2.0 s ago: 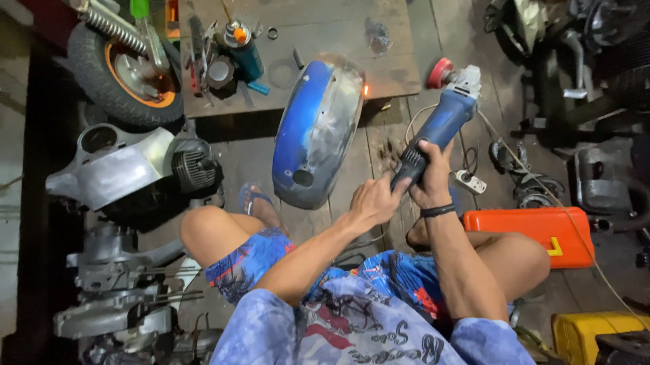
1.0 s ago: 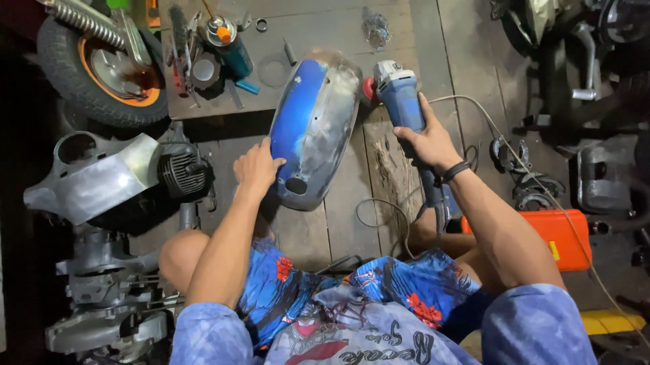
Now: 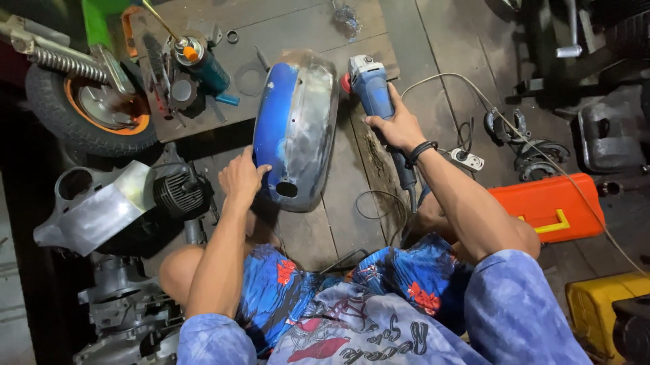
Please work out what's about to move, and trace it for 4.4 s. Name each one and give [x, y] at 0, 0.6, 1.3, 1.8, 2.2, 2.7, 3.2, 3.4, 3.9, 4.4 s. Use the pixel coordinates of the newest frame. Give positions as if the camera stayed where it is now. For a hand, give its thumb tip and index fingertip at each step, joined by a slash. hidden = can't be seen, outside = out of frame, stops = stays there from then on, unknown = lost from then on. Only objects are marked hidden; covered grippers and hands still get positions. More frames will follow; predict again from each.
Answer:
blue angle grinder with red cup brush: [378, 103] [376, 99] [382, 100] [397, 106] [397, 118] [382, 134] [376, 128] [377, 128] [373, 131] [373, 137]
blue and bare metal scooter fender: [297, 132] [296, 132] [297, 136] [295, 133] [294, 138] [291, 138] [289, 138] stops
left hand: [267, 169]/[251, 150] [268, 170]/[252, 152] [275, 173]/[259, 162] [288, 170]/[291, 179] [272, 177]/[274, 184] [253, 178]/[267, 187] [257, 178]/[265, 185] [256, 179]/[265, 186] [255, 181]/[260, 187] [257, 180]/[267, 186]
right hand: [366, 114]/[389, 84] [364, 114]/[387, 82] [372, 113]/[396, 82] [388, 119]/[414, 89] [385, 136]/[416, 106] [368, 149]/[401, 122] [361, 144]/[393, 114] [365, 141]/[395, 112] [362, 147]/[390, 113] [359, 156]/[390, 122]

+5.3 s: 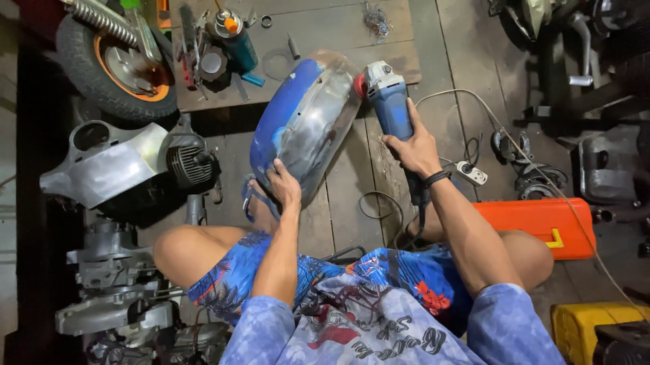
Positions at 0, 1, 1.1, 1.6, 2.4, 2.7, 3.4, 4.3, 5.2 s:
blue angle grinder with red cup brush: [395, 117] [386, 115] [382, 116] [378, 109] [374, 107] [373, 106] [393, 98] [383, 80] [379, 77]
left hand: [276, 160]/[280, 169] [284, 162]/[288, 169] [285, 162]/[288, 169] stops
right hand: [384, 135]/[409, 100] [373, 139]/[397, 98] [372, 139]/[394, 99] [369, 133]/[392, 93] [366, 132]/[386, 90] [367, 131]/[386, 88] [384, 116]/[406, 84] [374, 95]/[397, 63] [375, 93]/[393, 59]

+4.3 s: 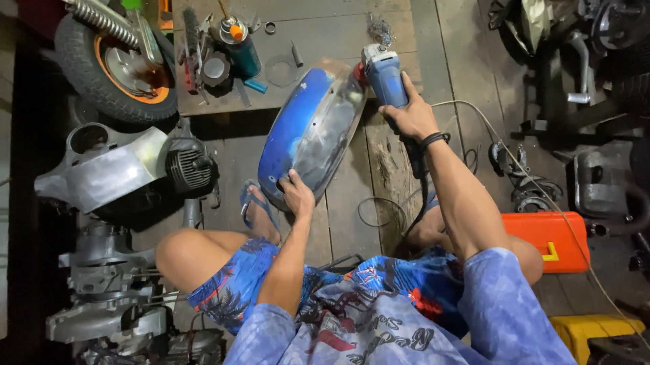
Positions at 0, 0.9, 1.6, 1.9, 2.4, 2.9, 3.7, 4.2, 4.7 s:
blue angle grinder with red cup brush: [390, 89] [386, 86] [385, 82] [383, 82] [385, 95] [385, 93] [385, 94] [385, 95] [390, 106]
right hand: [381, 104]/[404, 73] [382, 102]/[401, 69] [376, 98]/[398, 66] [375, 98]/[395, 64] [379, 111]/[397, 76] [379, 112]/[397, 76] [379, 113]/[398, 76] [379, 113]/[397, 77] [382, 123]/[402, 88]

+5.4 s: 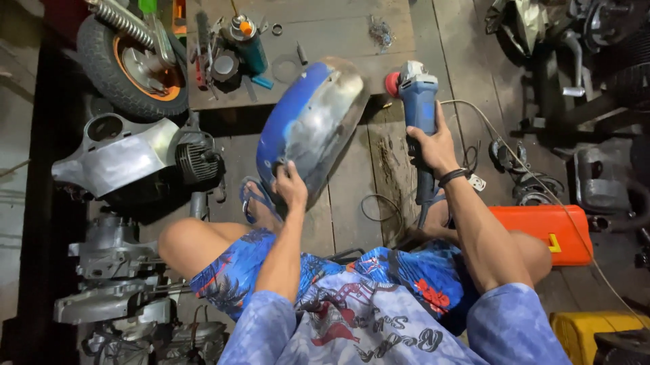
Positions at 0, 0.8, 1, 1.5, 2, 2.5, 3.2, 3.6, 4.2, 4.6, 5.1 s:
blue angle grinder with red cup brush: [420, 112] [393, 116] [393, 117] [394, 120] [395, 121] [391, 128] [389, 129] [388, 131] [450, 109] [466, 123] [432, 126]
left hand: [291, 163]/[292, 169] [278, 142]/[274, 150] [280, 142]/[277, 150] [290, 145]/[284, 151] [293, 146]/[288, 152] [296, 145]/[290, 152] [294, 146]/[291, 150] [296, 148]/[292, 151] [286, 156]/[282, 164] [282, 162]/[280, 169] [275, 155]/[283, 166]
right hand: [403, 129]/[434, 101] [384, 136]/[408, 102] [386, 138]/[408, 104] [387, 138]/[409, 105] [388, 137]/[410, 105] [384, 147]/[406, 111] [383, 149]/[406, 113] [381, 154]/[405, 116] [455, 112]/[442, 119] [479, 123]/[456, 127] [416, 139]/[434, 132]

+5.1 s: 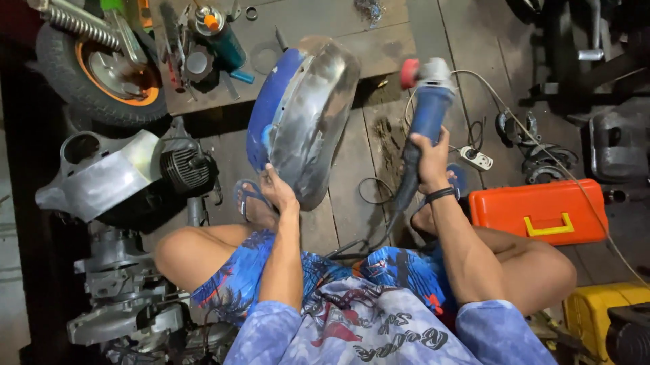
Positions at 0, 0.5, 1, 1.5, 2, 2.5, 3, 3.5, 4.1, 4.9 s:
blue angle grinder with red cup brush: [428, 118] [382, 136] [380, 142] [373, 145] [365, 156] [361, 162] [364, 160] [372, 159] [361, 159] [367, 146]
left hand: [266, 164]/[276, 174] [266, 162]/[277, 170] [263, 164]/[274, 177] [261, 164]/[272, 178] [259, 162]/[271, 173] [255, 163]/[268, 171] [253, 159]/[264, 164] [253, 159]/[264, 167] stops
right hand: [411, 134]/[431, 123] [366, 159]/[399, 134] [364, 164]/[396, 141] [358, 171]/[389, 145] [351, 182]/[379, 151] [348, 187]/[375, 154] [353, 186]/[380, 154] [359, 184]/[386, 152] [350, 184]/[375, 149] [354, 172]/[380, 141]

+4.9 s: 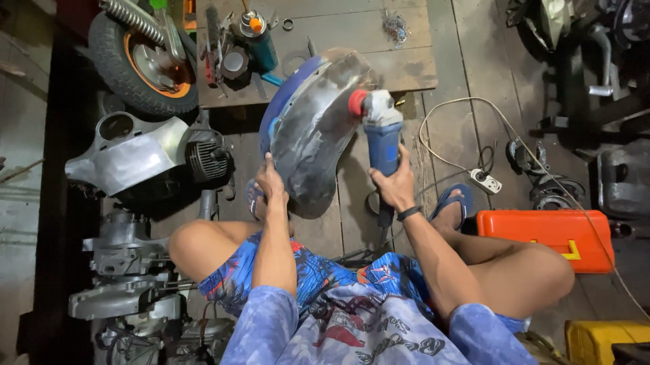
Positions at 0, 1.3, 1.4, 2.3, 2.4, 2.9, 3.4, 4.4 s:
blue angle grinder with red cup brush: [383, 147] [397, 144] [399, 141] [400, 142] [401, 141] [406, 137] [404, 139] [402, 145]
right hand: [368, 170]/[395, 144] [386, 165]/[406, 141] [385, 166]/[405, 140] [389, 167]/[406, 144] [389, 165]/[406, 143] [391, 161]/[408, 140] [389, 164]/[406, 142] [390, 170]/[407, 147]

